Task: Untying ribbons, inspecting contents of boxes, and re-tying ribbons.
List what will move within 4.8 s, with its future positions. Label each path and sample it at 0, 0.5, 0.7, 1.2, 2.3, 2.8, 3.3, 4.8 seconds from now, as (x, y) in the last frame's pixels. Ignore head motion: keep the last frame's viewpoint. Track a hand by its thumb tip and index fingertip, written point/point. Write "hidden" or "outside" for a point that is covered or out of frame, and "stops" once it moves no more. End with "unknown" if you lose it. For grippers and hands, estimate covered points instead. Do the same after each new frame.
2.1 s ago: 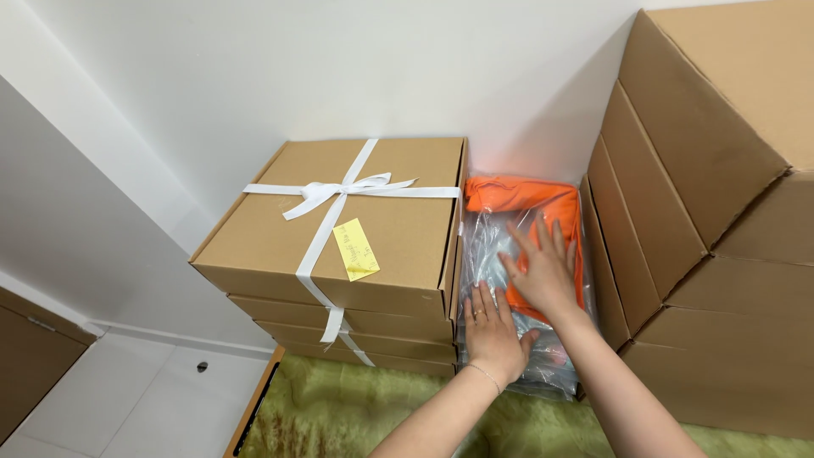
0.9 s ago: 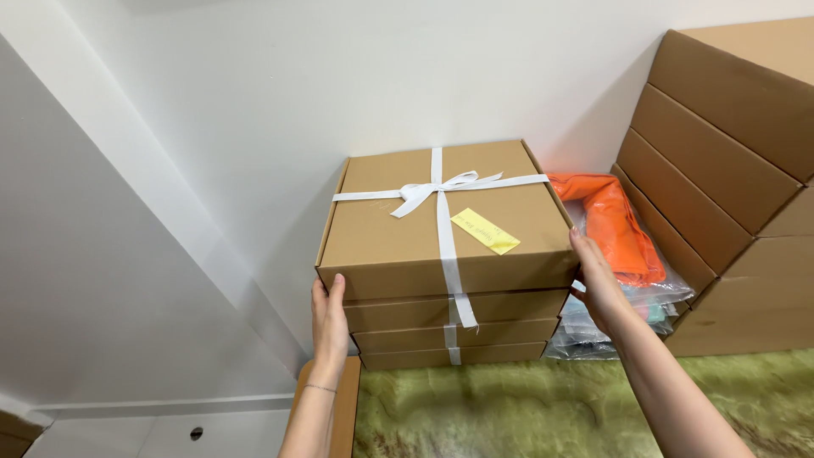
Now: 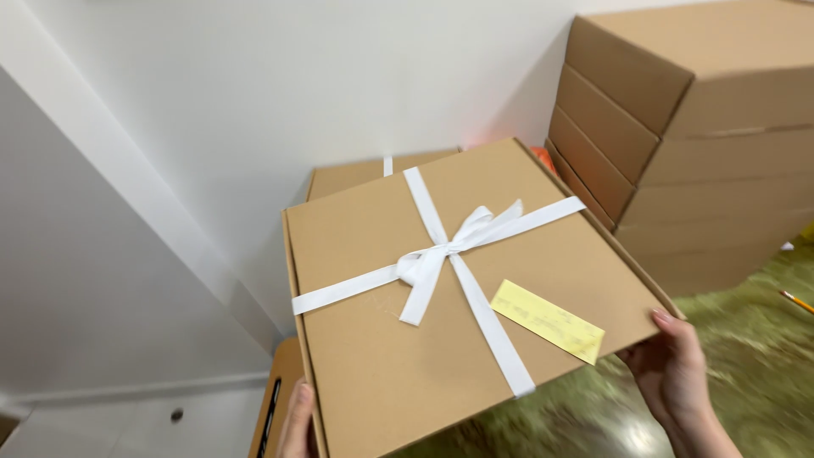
brown cardboard box: (464, 286) (662, 422) (696, 441) (676, 430) stops
white ribbon: (448, 251) (636, 385) (669, 406) (661, 405) (644, 407) (647, 409) (670, 413) (648, 415)
yellow paper note: (547, 321) outside outside outside outside outside outside outside
left hand: (306, 384)/(306, 382) outside outside outside (652, 408)/(633, 381) (642, 447)/(621, 426) (661, 443)/(665, 448) (644, 422)/(635, 417)
right hand: (655, 316)/(634, 295) outside outside outside outside outside (712, 385)/(706, 383) (734, 389)/(746, 375)

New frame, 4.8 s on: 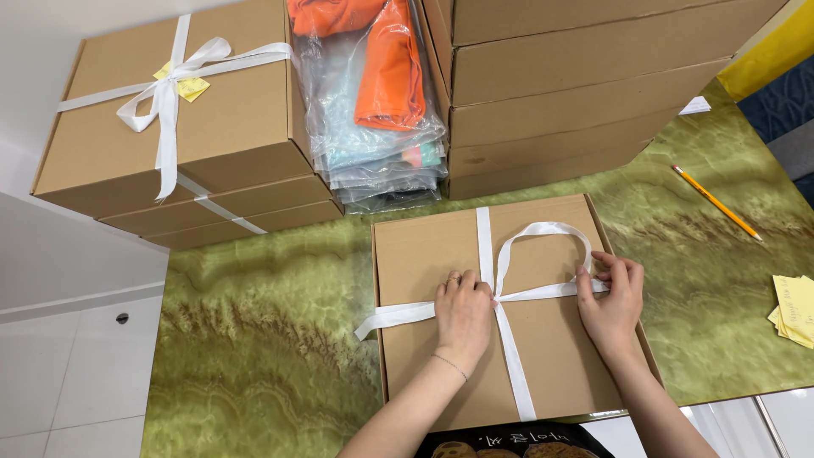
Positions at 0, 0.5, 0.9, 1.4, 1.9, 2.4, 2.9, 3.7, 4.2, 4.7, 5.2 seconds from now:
white ribbon: (497, 299) (497, 303) (477, 308) (477, 310) (474, 312) (480, 314) stops
left hand: (492, 306)/(483, 302) (488, 305)/(487, 305) (426, 307)/(421, 306) (469, 316)/(463, 316) (471, 312)/(464, 311) (475, 320)/(470, 319) (481, 310)/(477, 311) (477, 310)/(470, 309) stops
right hand: (581, 270)/(595, 256) (578, 270)/(591, 258) (579, 270)/(591, 257) (500, 306)/(511, 309) (481, 313)/(483, 311) (481, 313)/(486, 310) (490, 310)/(493, 306) (495, 304)/(495, 299) (482, 316)/(485, 310) stops

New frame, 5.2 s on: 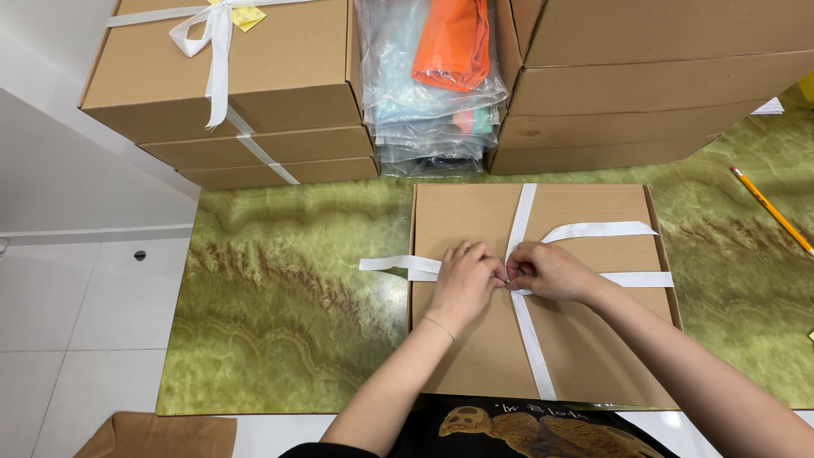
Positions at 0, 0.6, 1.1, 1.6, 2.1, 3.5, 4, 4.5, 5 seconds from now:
white ribbon: (510, 282) (508, 279) (507, 279) (508, 279) (507, 278) (514, 265) (522, 272) (529, 270) (547, 267)
left hand: (503, 283)/(497, 281) (501, 265)/(499, 267) (502, 283)/(495, 279) (506, 277)/(502, 275) (506, 279)/(500, 278) (509, 272)/(506, 266) (394, 205)/(408, 206) (510, 243)/(480, 231) (462, 199)/(464, 191)
right hand: (513, 287)/(516, 280) (511, 286)/(514, 279) (512, 284)/(514, 276) (513, 284)/(516, 277) (513, 283)/(519, 280) (523, 271)/(527, 269) (712, 275)/(696, 304) (550, 305)/(562, 312) (682, 302)/(694, 304)

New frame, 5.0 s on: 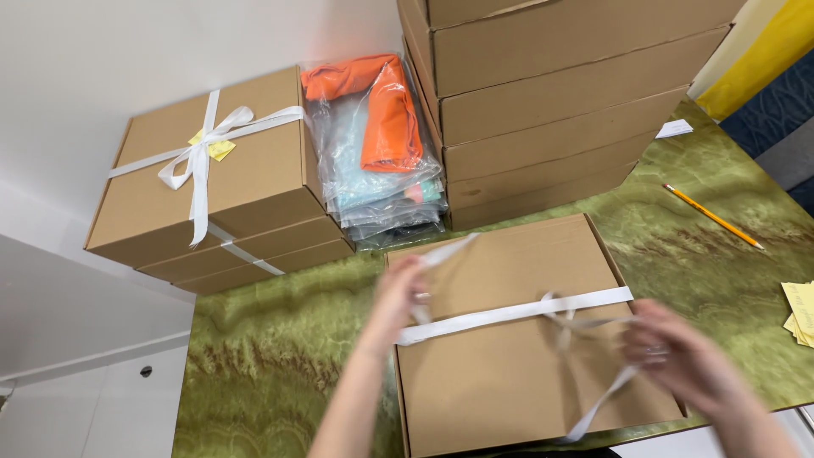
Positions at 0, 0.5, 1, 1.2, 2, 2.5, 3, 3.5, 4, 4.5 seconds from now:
white ribbon: (521, 312) (514, 317) (497, 320) (503, 271) (561, 11) (440, 135) (533, 147) (520, 139) (649, 265) (782, 180)
left hand: (421, 266)/(424, 258) (280, 343)/(246, 347) (484, 290)/(480, 280) (502, 252)/(532, 272) outside (138, 33)/(177, 58) (623, 159)/(598, 41) (523, 91)/(494, 152) outside/(787, 190) (710, 221)/(709, 244)
right hand: (640, 324)/(651, 324) (657, 315)/(659, 292) (509, 320)/(521, 325) (511, 265)/(528, 277) (591, 128)/(510, 241) (738, 153)/(694, 167) outside/(591, 38) outside (626, 249)/(620, 207) outside/(790, 111)

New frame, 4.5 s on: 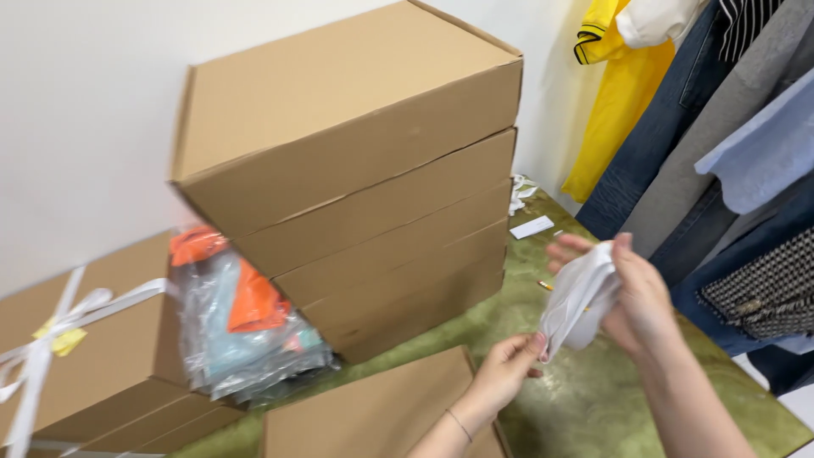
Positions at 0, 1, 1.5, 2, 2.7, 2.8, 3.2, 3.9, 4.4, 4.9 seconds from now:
brown cardboard box: (382, 420) (382, 420) (382, 420) (382, 420) (400, 432) (402, 422) (403, 429) outside outside (500, 431)
white ribbon: (579, 295) (534, 244) (493, 210) (511, 193) stops
left hand: (540, 337)/(546, 358) (559, 258)/(519, 244) unknown
right hand: (620, 236)/(562, 242) (539, 243)/(529, 239) (505, 210)/(497, 198) (530, 206)/(525, 206) (526, 406)/(514, 396) (521, 434)/(514, 413) outside (467, 432)/(476, 423) (475, 424)/(467, 410) outside

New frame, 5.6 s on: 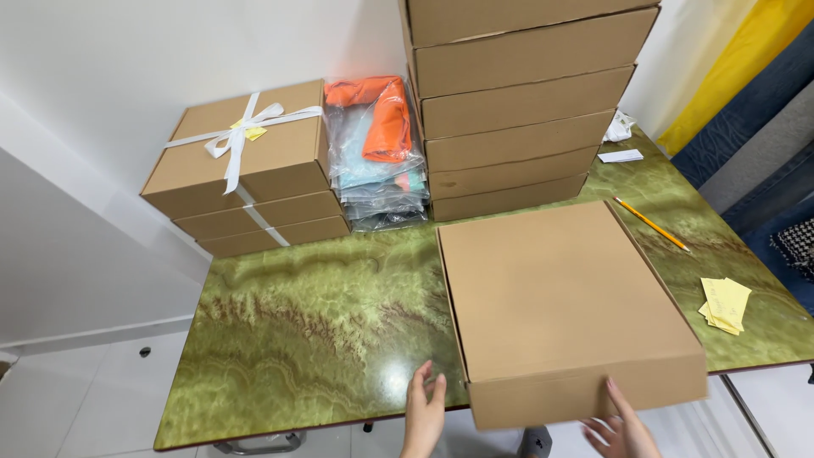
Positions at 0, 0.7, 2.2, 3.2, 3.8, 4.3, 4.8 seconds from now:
brown cardboard box: (560, 305) (607, 259) (553, 243) (553, 243) (556, 308) (567, 302) (615, 257)
clear bag with lavender garment: hidden (563, 332) (569, 319) (333, 383) (344, 359) stops
left hand: (440, 376)/(431, 362) (498, 246)/(445, 201) (382, 285)/(410, 277) (289, 371)/(264, 359) (476, 382)/(455, 364) (438, 361)/(436, 346) (414, 319)/(408, 274)
right hand: (609, 383)/(608, 382) (653, 274)/(645, 270) (562, 230)/(590, 261) (433, 329)/(437, 301) (688, 353)/(698, 345) (756, 328)/(706, 333) (795, 262)/(753, 235)

